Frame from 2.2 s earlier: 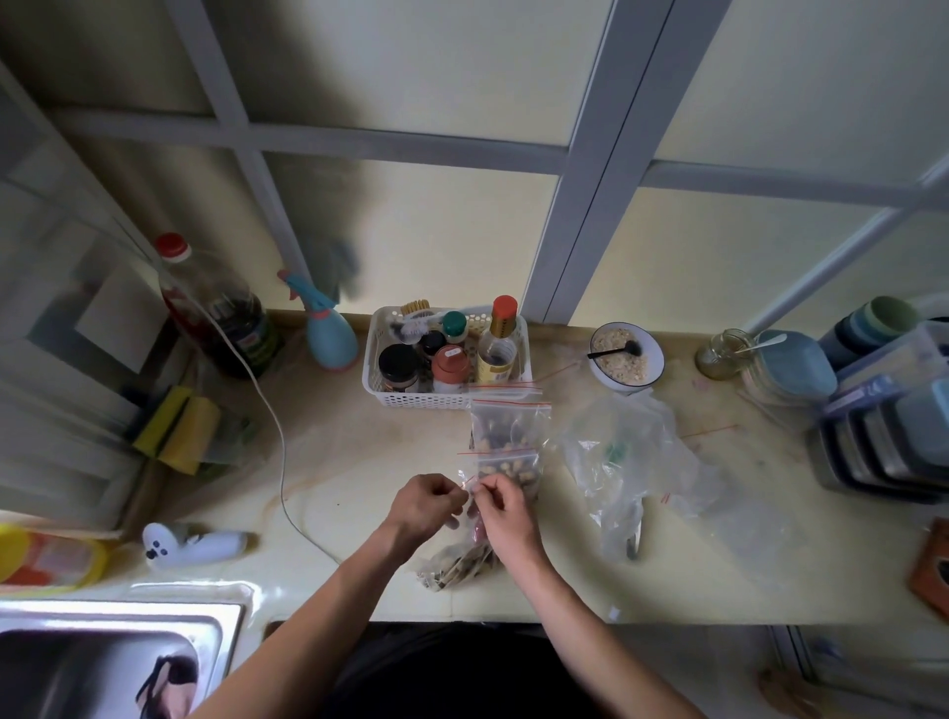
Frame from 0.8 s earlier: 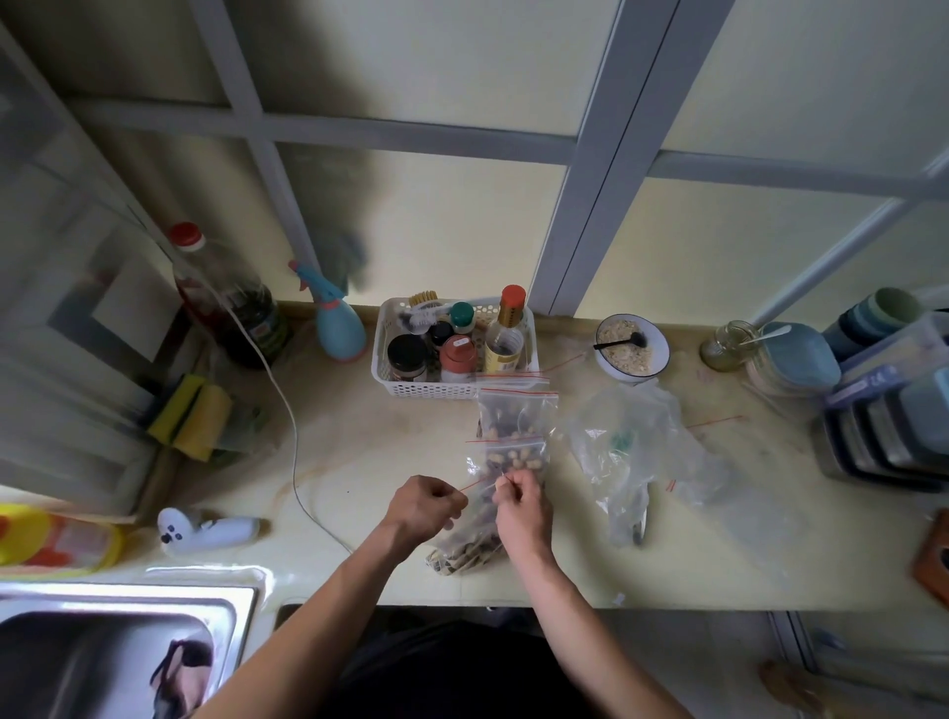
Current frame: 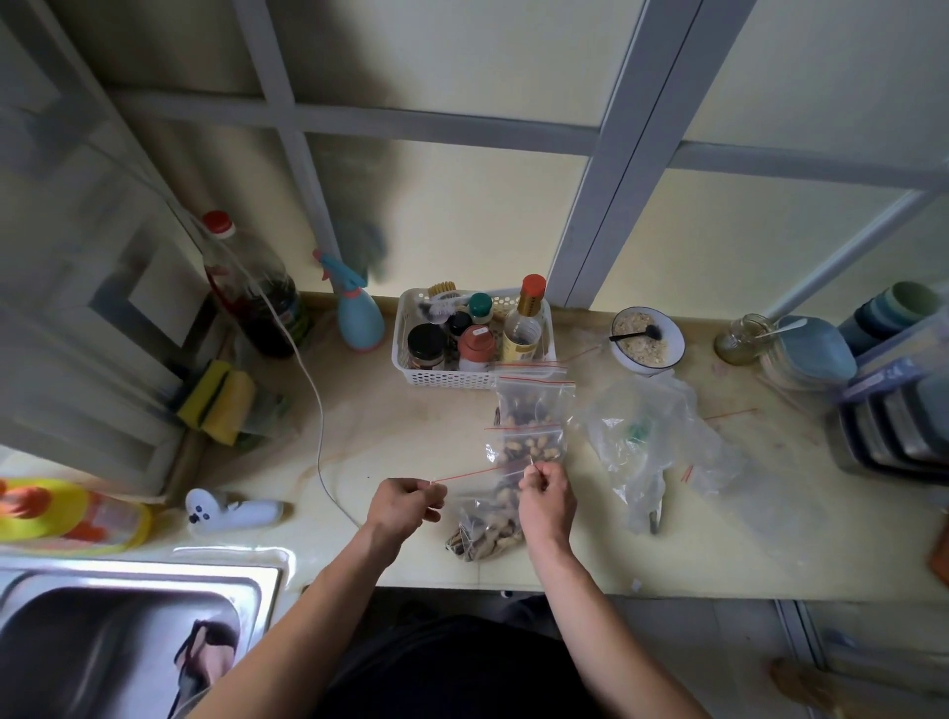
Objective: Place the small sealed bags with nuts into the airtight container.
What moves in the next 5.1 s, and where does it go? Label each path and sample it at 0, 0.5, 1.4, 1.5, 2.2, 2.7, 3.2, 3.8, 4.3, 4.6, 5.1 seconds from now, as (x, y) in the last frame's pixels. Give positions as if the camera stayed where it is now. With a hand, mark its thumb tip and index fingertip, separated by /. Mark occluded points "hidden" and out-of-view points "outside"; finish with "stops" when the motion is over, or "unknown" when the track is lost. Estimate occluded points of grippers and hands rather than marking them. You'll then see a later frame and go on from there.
zip bag of pale nuts: (486, 522) (491, 515) (519, 499) (520, 502) (525, 501) (529, 498) (513, 489) stops
blue lid with yellow valve: (939, 405) (939, 405) (939, 405) (939, 405) (939, 405) (939, 405) (939, 405) (939, 405) outside outside outside
stack of gray lidded containers: (881, 436) (881, 436) (881, 436) (881, 436) (881, 436) (881, 436) (881, 436) (881, 436) (905, 462) (917, 469) (917, 474)
left hand: (443, 491)/(440, 505) (445, 472)/(452, 488) (509, 478)/(493, 485) (514, 482)/(499, 487) (509, 468)/(506, 471) (507, 450)/(488, 438) (632, 465)/(645, 450) (898, 446)/(854, 444) (918, 384)/(872, 396) (932, 378)/(876, 396) (934, 378)/(881, 401)
right hand: (533, 474)/(527, 477) (531, 473)/(525, 474) (558, 462)/(569, 458) (545, 462)/(554, 464) (550, 448)/(558, 463) (565, 463)/(578, 475) (711, 476)/(703, 482) outside outside outside outside

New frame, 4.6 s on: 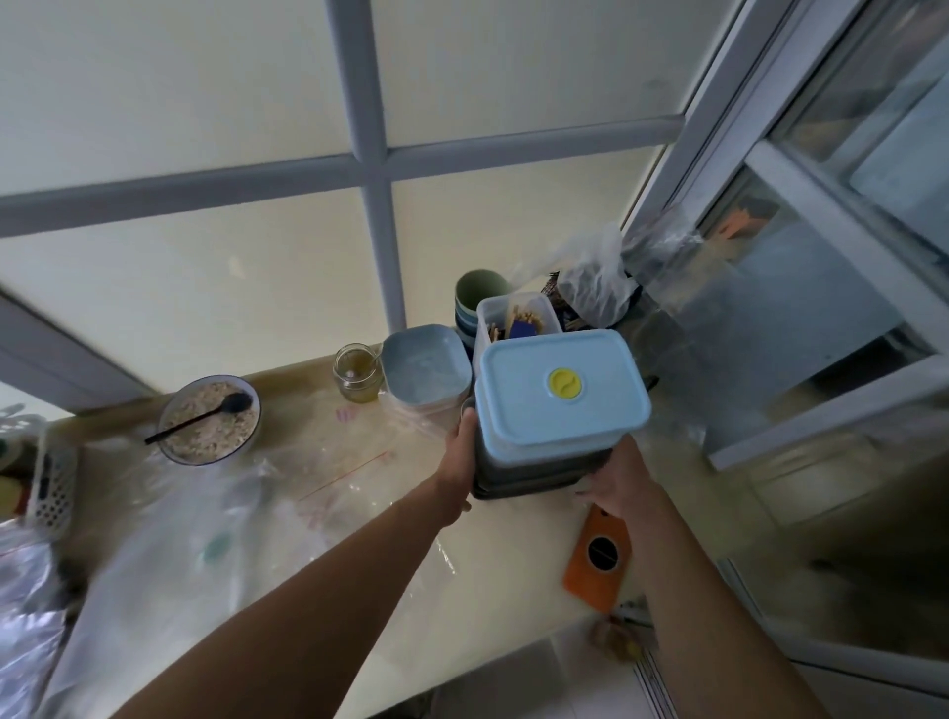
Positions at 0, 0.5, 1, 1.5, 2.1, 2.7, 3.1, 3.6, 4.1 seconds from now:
blue lid with yellow valve: (564, 385) (557, 401) (422, 458) (8, 623) outside outside outside outside outside
clear plastic container: (552, 449) (548, 464) (443, 505) (156, 629) outside outside outside outside outside
plain blue lid: (549, 461) (499, 488) (437, 521) (124, 678) outside outside outside outside outside
clear plastic container: hidden hidden hidden (163, 661) outside outside outside outside outside
stack of gray lidded containers: (534, 479) (530, 487) (443, 527) (218, 642) outside outside outside outside outside
left hand: (472, 399)/(467, 416) (464, 403)/(466, 424) (350, 457)/(382, 475) (23, 618)/(66, 666) outside outside outside outside outside
right hand: (591, 413)/(569, 422) (574, 441)/(567, 434) (476, 458)/(465, 451) (241, 540)/(222, 545) outside outside outside outside outside

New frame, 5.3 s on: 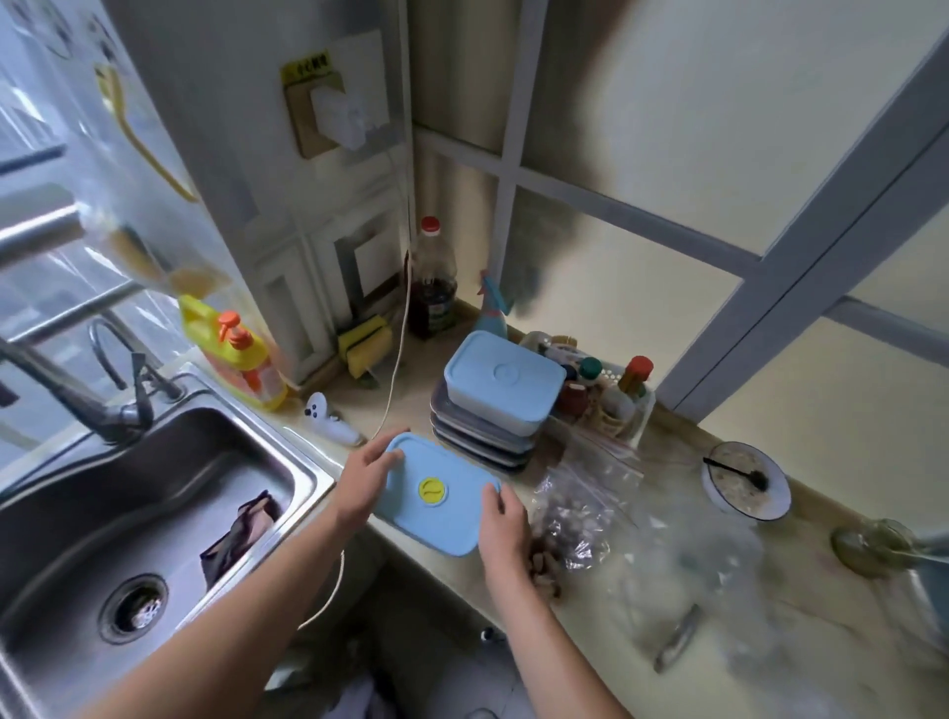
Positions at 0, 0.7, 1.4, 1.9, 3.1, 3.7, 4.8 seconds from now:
zip bag of pale nuts: (556, 556) (556, 556) (556, 556) (556, 556) (556, 556) (549, 551) (532, 568)
blue lid with yellow valve: (433, 492) (435, 493) (441, 495) (443, 494) (518, 365) stops
clear plastic container: (430, 526) (433, 501) stops
left hand: (403, 454)/(416, 434) (450, 543)/(454, 458) (429, 533)/(454, 450) (425, 561)/(446, 455) (418, 512)/(409, 462) (510, 532)/(507, 484) (538, 513)/(512, 477)
right hand: (487, 490)/(475, 500) (482, 491)/(485, 486) (461, 488)/(494, 483) (472, 473)/(482, 480) (588, 384)/(584, 400) (578, 507)/(581, 496) (562, 518)/(577, 509)

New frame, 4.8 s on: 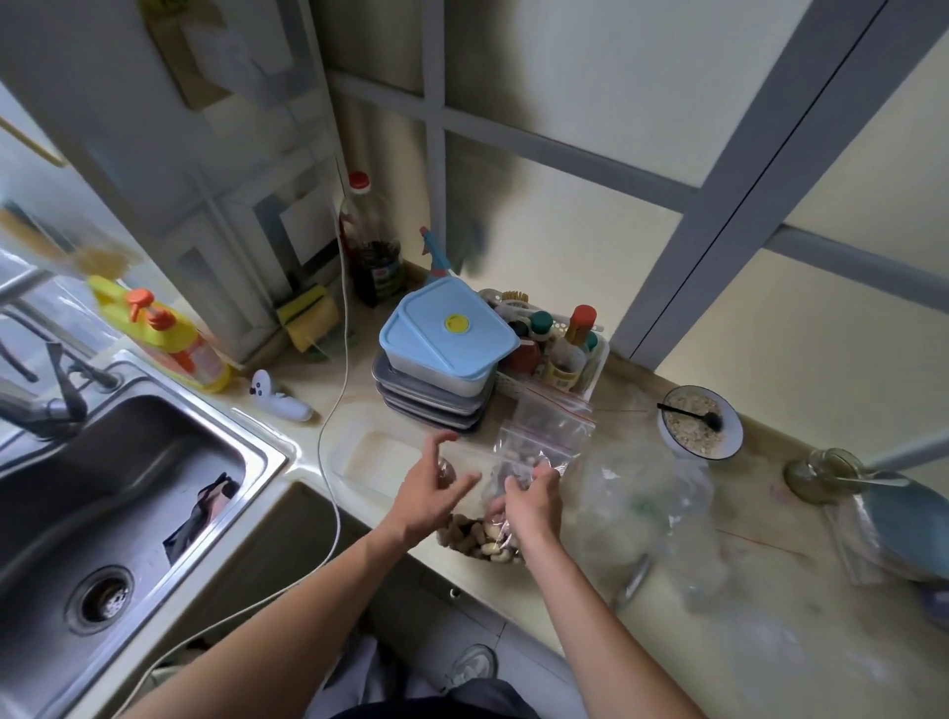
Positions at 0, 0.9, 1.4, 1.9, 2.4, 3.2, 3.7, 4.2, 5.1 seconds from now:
zip bag of pale nuts: (482, 526) (392, 470) (378, 459) (381, 454) (385, 472) (385, 472) hidden hidden hidden
blue lid with yellow valve: (457, 323) (457, 323) (457, 323) (457, 323) (454, 326) (407, 419) (389, 457) stops
left hand: (482, 472)/(456, 439) (360, 422)/(364, 451) (359, 461)/(359, 435) (377, 462)/(386, 450) (401, 330)/(393, 300) (328, 401)/(332, 421) (331, 449)/(326, 453) (339, 441)/(338, 428) (380, 481)/(386, 420)
right hand: (512, 474)/(527, 464) (383, 469)/(410, 469) (386, 461)/(418, 449) (395, 463)/(400, 455) (508, 347)/(499, 354) (466, 428)/(459, 430) (435, 464)/(437, 472) (429, 458)/(450, 444) (390, 458)/(418, 436)

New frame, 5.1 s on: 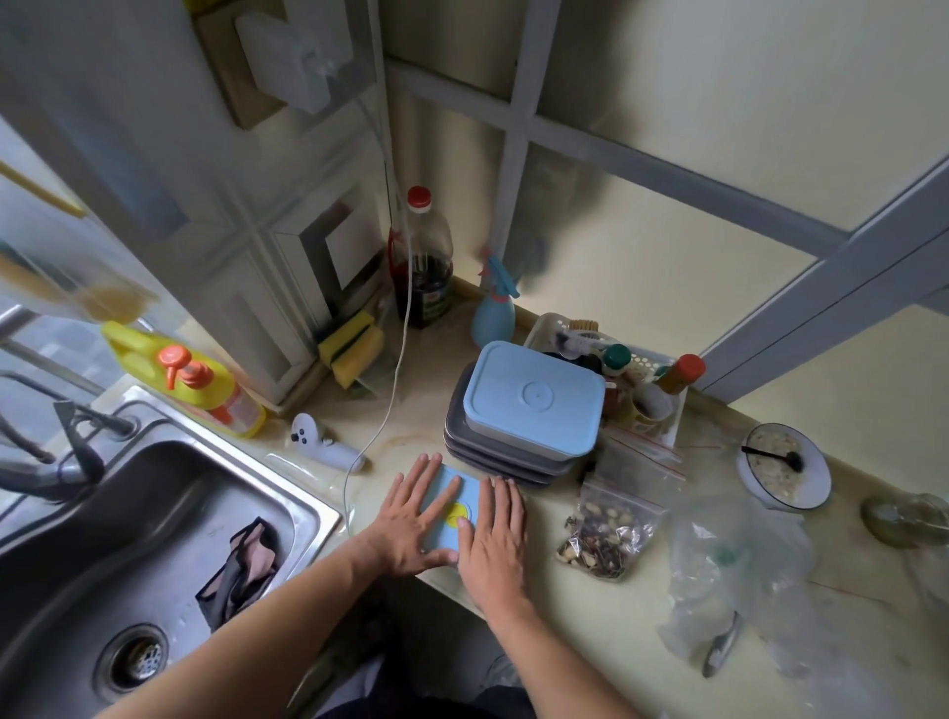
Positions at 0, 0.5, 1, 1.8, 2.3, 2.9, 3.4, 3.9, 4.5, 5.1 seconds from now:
plain blue lid: (535, 396) (535, 396) (535, 396) (535, 396) (535, 396) (535, 396) (535, 396) (531, 435) (463, 534) (469, 524)
clear plastic container: (523, 442) (523, 442) (523, 442) (523, 442) (523, 442) (523, 442) (523, 442) (513, 467) (455, 565) (468, 559)
left hand: (459, 553)/(456, 476) (428, 563)/(451, 466) (425, 554)/(451, 463) (407, 540)/(448, 473) (431, 572)/(420, 474) (427, 558)/(420, 474) (415, 478)/(431, 452) (443, 403)/(444, 420) (381, 490)/(385, 515) (500, 563)/(489, 470)
right hand: (464, 520)/(488, 488) (453, 524)/(486, 488) (450, 579)/(484, 487) (446, 587)/(485, 496) (459, 564)/(465, 536) (437, 564)/(454, 544) (592, 483)/(582, 485) (578, 437)/(579, 447) (511, 543)/(519, 548) (505, 499)/(519, 493)

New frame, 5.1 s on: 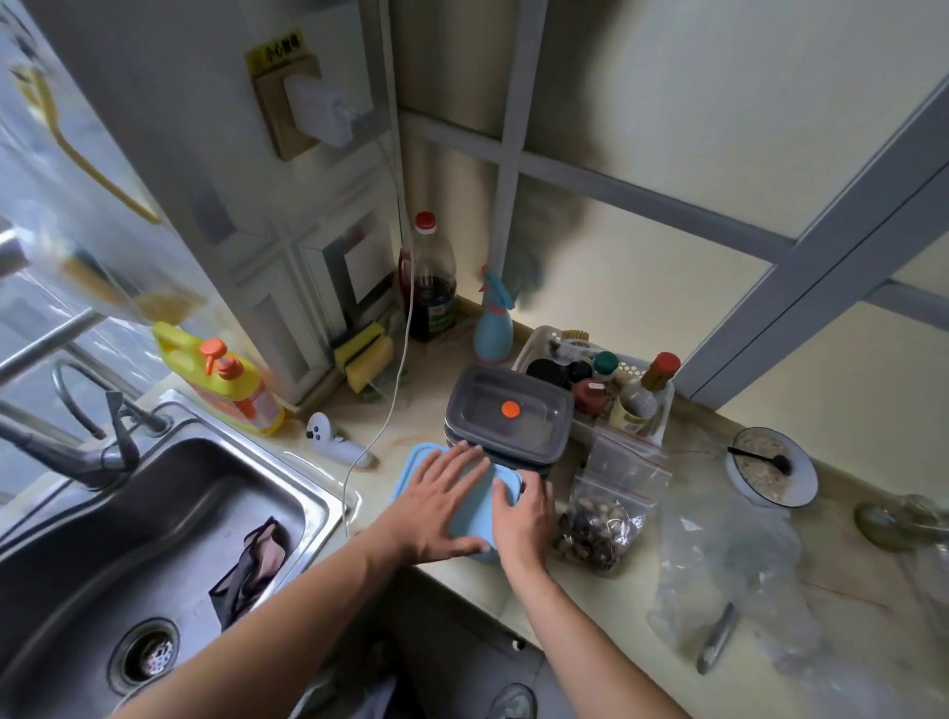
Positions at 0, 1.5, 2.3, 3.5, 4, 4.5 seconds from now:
zip bag of dark nuts: (599, 528) (599, 528) (599, 528) (612, 526) (568, 497) (502, 489)
plain blue lid: (463, 494) (459, 494) (516, 410) (530, 403) stops
clear plastic container: (463, 534) (457, 535) (477, 513) stops
left hand: (492, 537)/(484, 455) (484, 567)/(489, 444) (478, 499)/(478, 438) (607, 533)/(589, 474) (556, 471)/(559, 492) (467, 451)/(458, 452)
right hand: (499, 483)/(512, 479) (497, 468)/(528, 491) (567, 400)/(562, 428) (618, 512)/(625, 525) (594, 471)/(582, 478) (536, 456)/(526, 451)

